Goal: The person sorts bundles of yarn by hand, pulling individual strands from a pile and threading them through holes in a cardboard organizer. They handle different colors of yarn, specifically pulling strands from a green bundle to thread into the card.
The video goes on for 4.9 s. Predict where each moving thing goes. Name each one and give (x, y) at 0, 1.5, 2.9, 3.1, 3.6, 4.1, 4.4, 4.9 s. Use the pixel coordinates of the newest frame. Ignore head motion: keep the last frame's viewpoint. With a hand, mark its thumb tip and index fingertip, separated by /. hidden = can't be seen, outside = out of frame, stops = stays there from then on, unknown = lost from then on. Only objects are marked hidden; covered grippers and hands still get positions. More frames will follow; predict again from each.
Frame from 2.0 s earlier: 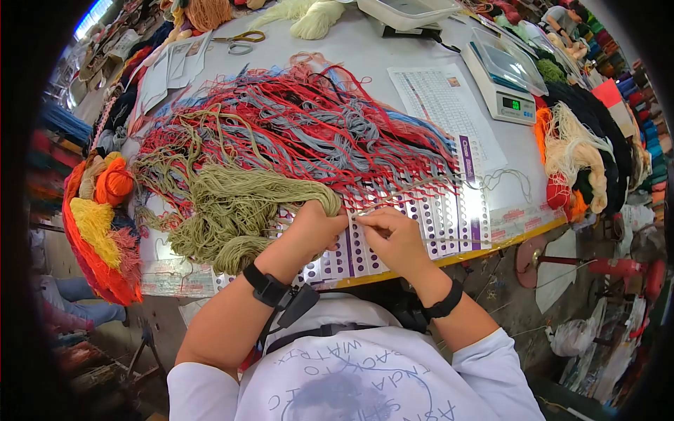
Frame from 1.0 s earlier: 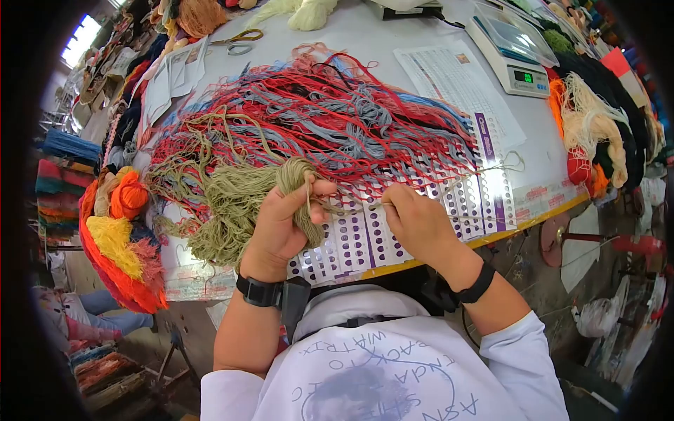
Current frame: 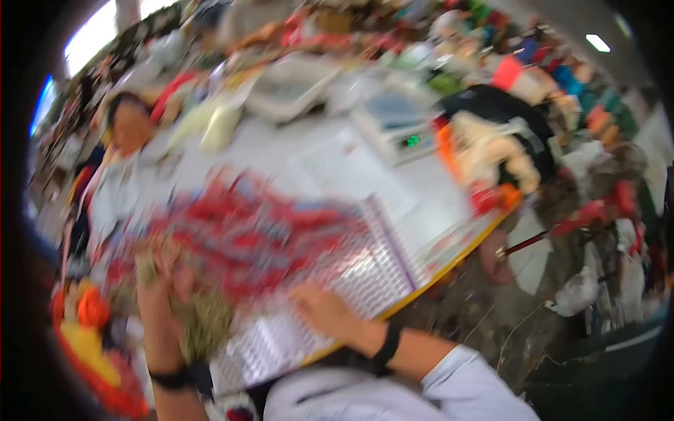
olive green yarn bundle: (198, 310) (195, 318) (194, 321) (193, 322) (173, 324) (217, 308) (216, 308) (207, 297)
olive green yarn strand: hidden hidden (249, 324) (254, 316) (312, 286) (356, 260) (350, 264) (300, 298)
left hand: (163, 263)/(164, 254) (239, 321)/(263, 303) (239, 326)/(242, 298) (218, 341)/(229, 316) (103, 292)/(110, 287) (298, 307)/(302, 303) (300, 304)/(303, 310) (219, 279)/(224, 278)
right hand: (295, 307)/(292, 297) (264, 339)/(261, 332) (260, 334)/(256, 330) (292, 318)/(285, 314) (538, 199)/(531, 191) (308, 300)/(308, 298) (312, 302)/(309, 299) (323, 301)/(320, 296)

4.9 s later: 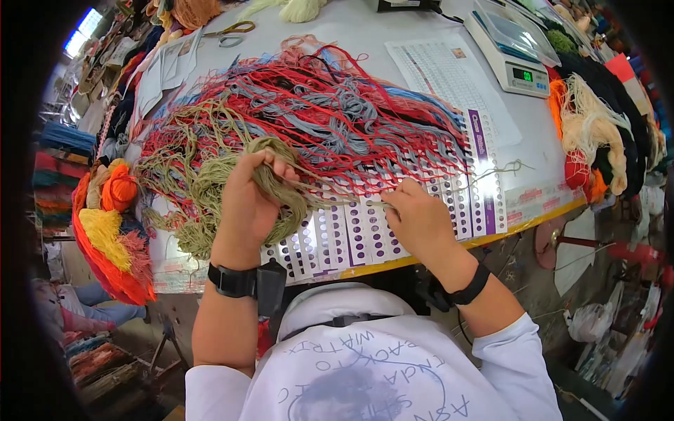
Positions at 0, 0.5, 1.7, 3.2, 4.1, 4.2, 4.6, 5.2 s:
olive green yarn bundle: (247, 174) (264, 185) (240, 198) (206, 192) (272, 178) (273, 177) (271, 178) (279, 170)
olive green yarn strand: hidden hidden hidden (407, 207) (463, 177) (463, 178) (451, 179) (395, 192)
left hand: (270, 153)/(277, 153) (350, 191)/(352, 185) (294, 196)/(340, 184) (131, 163)/(136, 157) (382, 205)/(383, 209) (384, 207)/(382, 215) (365, 192)/(366, 190) (346, 169)/(353, 160)
right hand: (393, 211)/(391, 205) (384, 201)/(386, 196) (317, 225)/(313, 216) (573, 191)/(569, 193) (394, 198)/(395, 195) (396, 200)/(396, 197) (408, 207)/(400, 193) (407, 192)/(412, 190)

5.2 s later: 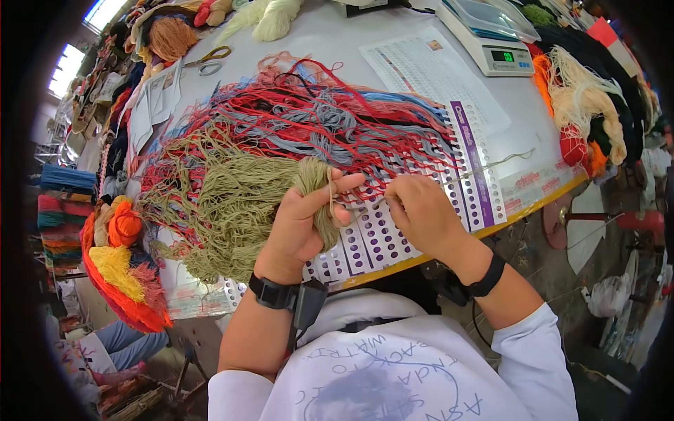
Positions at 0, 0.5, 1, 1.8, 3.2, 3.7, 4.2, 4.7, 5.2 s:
olive green yarn bundle: (263, 195) (260, 197) (220, 209) (236, 216) (220, 209) (267, 189) (278, 192) (273, 173) (287, 182)
olive green yarn strand: (379, 200) (376, 198) (312, 205) hidden hidden hidden hidden hidden hidden
olive green yarn strand: hidden hidden hidden hidden (423, 152) (467, 172) (471, 196) (389, 202) (397, 194)
left hand: (327, 185)/(333, 174) (340, 191)/(336, 189) (184, 153)/(189, 146) (282, 210)/(330, 194) (156, 190)/(158, 195) (369, 212)/(377, 207) (385, 208)/(382, 217) (296, 166)/(305, 152) (392, 200)/(394, 198)
right hand: (392, 198)/(396, 195) (393, 202)/(393, 196) (384, 209)/(384, 200) (318, 243)/(319, 239) (595, 180)/(591, 175) (412, 189)/(410, 190) (401, 204)/(398, 200) (409, 208)/(403, 198) (404, 197)/(406, 189)

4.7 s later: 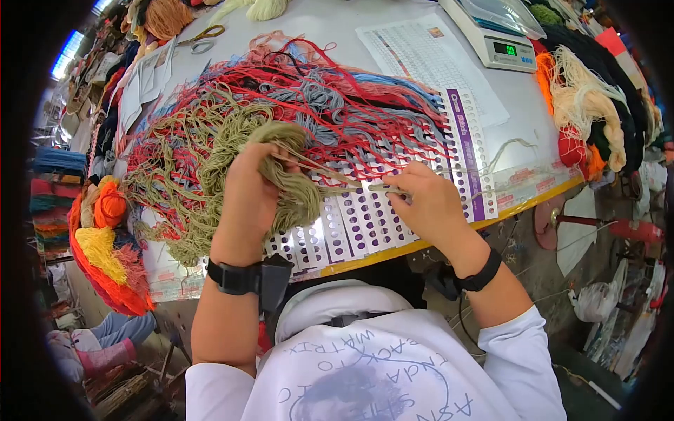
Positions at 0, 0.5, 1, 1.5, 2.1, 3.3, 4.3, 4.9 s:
olive green yarn bundle: (253, 153) (267, 162) (214, 171) (242, 167) (226, 175) (214, 191) (263, 167) (251, 159)
olive green yarn strand: (374, 188) (383, 180) (319, 185) hidden hidden hidden hidden hidden
olive green yarn strand: hidden hidden hidden hidden (314, 205) (417, 141) (444, 142) (385, 183)
left hand: (277, 145)/(287, 132) (377, 185)/(379, 184) (161, 106)/(161, 102) (284, 166)/(340, 156) (282, 203)/(310, 167) (139, 162)/(143, 165) (382, 189)/(379, 201) (289, 135)/(297, 136)
right hand: (395, 196)/(390, 185) (390, 183)/(393, 175) (394, 182)/(393, 176) (314, 217)/(315, 206) (317, 213)/(313, 212) (587, 166)/(582, 172) (396, 187)/(396, 184) (410, 190)/(407, 181)

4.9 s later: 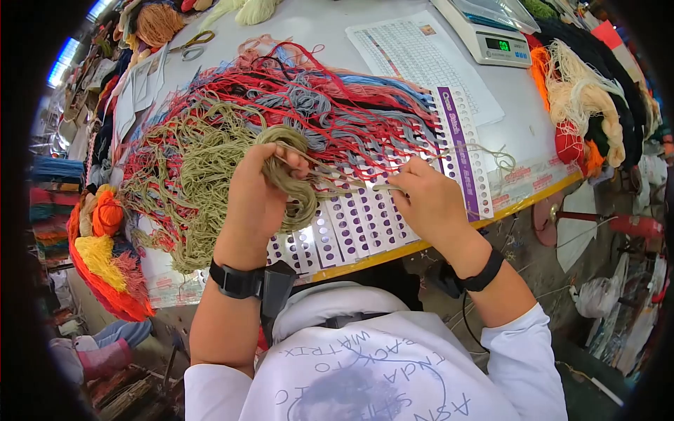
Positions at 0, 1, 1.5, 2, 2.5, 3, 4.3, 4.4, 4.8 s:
olive green yarn bundle: (237, 168) (207, 181) (234, 186) (224, 190) (223, 188) (231, 184) (273, 157) stops
olive green yarn strand: (374, 186) (320, 184) hidden hidden hidden hidden hidden hidden hidden
olive green yarn strand: hidden hidden hidden (302, 217) (296, 210) (300, 204) (459, 136) (461, 136) (441, 146)
left hand: (274, 142)/(282, 143) (161, 89)/(162, 88) (282, 177)/(329, 165) (284, 216)/(307, 181) (281, 224)/(306, 173) (284, 227)/(304, 172) (385, 184)/(386, 189) (386, 185)/(380, 198) (380, 179)/(381, 179)
right hand: (400, 193)/(397, 184) (394, 183)/(396, 180) (310, 225)/(310, 215) (312, 228)/(306, 222) (314, 223)/(311, 220) (323, 217)/(319, 214) (400, 183)/(402, 181) (399, 183)/(402, 180) (411, 191)/(402, 179)

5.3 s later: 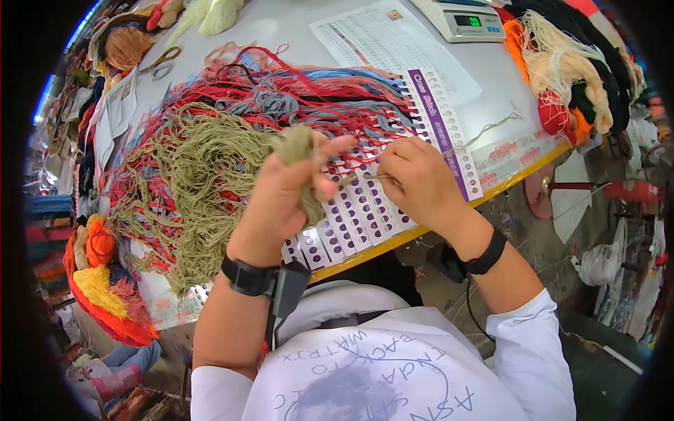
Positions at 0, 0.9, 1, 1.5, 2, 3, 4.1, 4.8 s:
olive green yarn bundle: (237, 168) (195, 197) (200, 171) (212, 186) (200, 186) (208, 200) (260, 161) (248, 152)
olive green yarn strand: (369, 177) (296, 185) hidden hidden hidden hidden hidden hidden
olive green yarn strand: hidden hidden hidden hidden (270, 212) (356, 174) (454, 139) (382, 166)
left hand: (321, 152)/(321, 140) (173, 130)/(180, 112) (229, 153)/(264, 131) (259, 181)/(295, 159) (241, 187)/(272, 170) (186, 228)/(198, 200) (377, 169)/(377, 181) (284, 126)/(289, 126)
right hand: (388, 171)/(392, 171) (367, 167)/(367, 163) (306, 190)/(306, 179) (281, 222)/(281, 210) (283, 224)/(285, 221) (456, 166)/(452, 164) (394, 167)/(394, 165) (407, 172)/(405, 163)

